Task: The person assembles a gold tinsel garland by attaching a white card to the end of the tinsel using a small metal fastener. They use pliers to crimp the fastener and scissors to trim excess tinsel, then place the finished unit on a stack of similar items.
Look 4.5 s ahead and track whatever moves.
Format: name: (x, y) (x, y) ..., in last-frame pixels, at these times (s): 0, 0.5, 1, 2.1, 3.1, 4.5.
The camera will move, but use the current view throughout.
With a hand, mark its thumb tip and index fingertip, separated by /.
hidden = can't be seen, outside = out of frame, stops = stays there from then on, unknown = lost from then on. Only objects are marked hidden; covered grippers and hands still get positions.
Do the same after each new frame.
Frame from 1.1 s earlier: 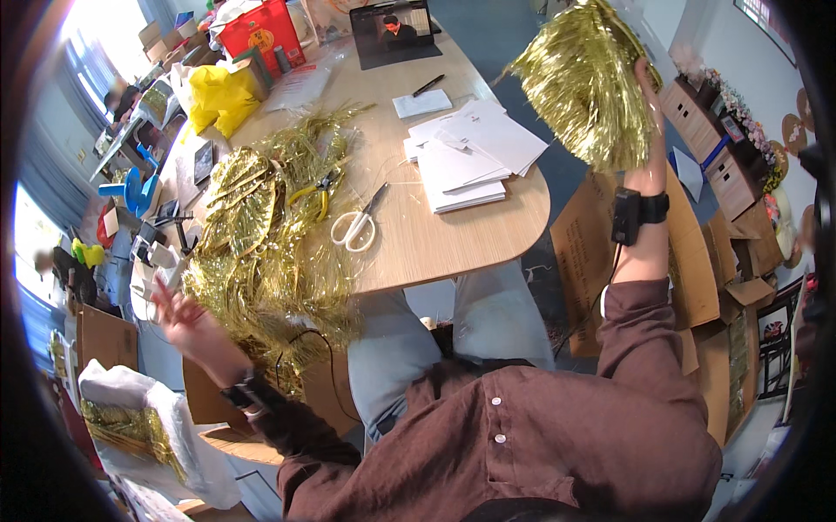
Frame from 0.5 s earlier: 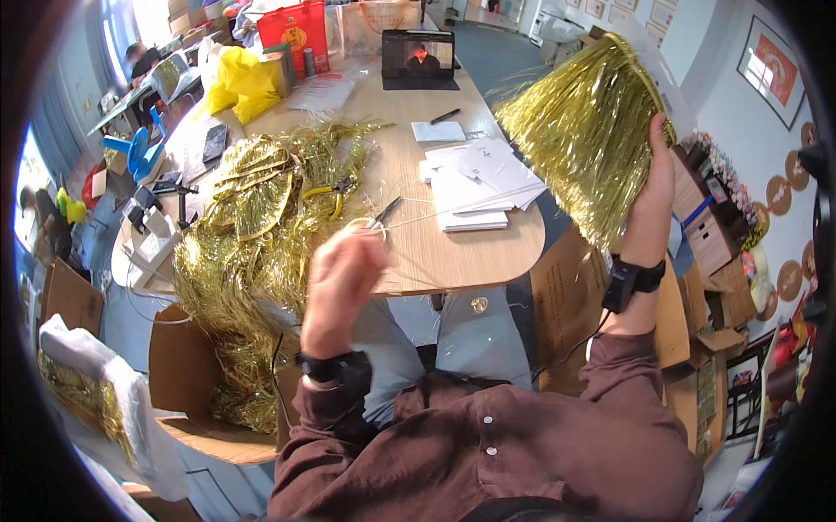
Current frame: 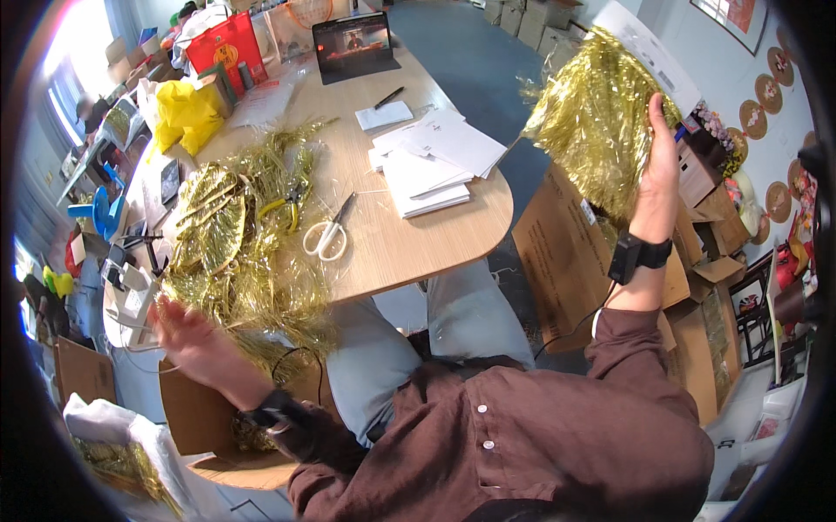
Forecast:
gold tinsel bundle with white header card: (604, 115) (576, 130) (625, 149) (491, 248) (438, 264) (579, 230)
left hand: (156, 328)/(153, 303) (360, 249)/(372, 244) (167, 314)/(169, 305) (452, 240)/(443, 211) (426, 256)/(418, 241) (384, 254)/(388, 239)
right hand: (662, 93)/(639, 93) (651, 99)/(624, 97) (673, 136)/(662, 129) (502, 264)/(507, 228) (504, 284)/(476, 235) (623, 213)/(602, 208)

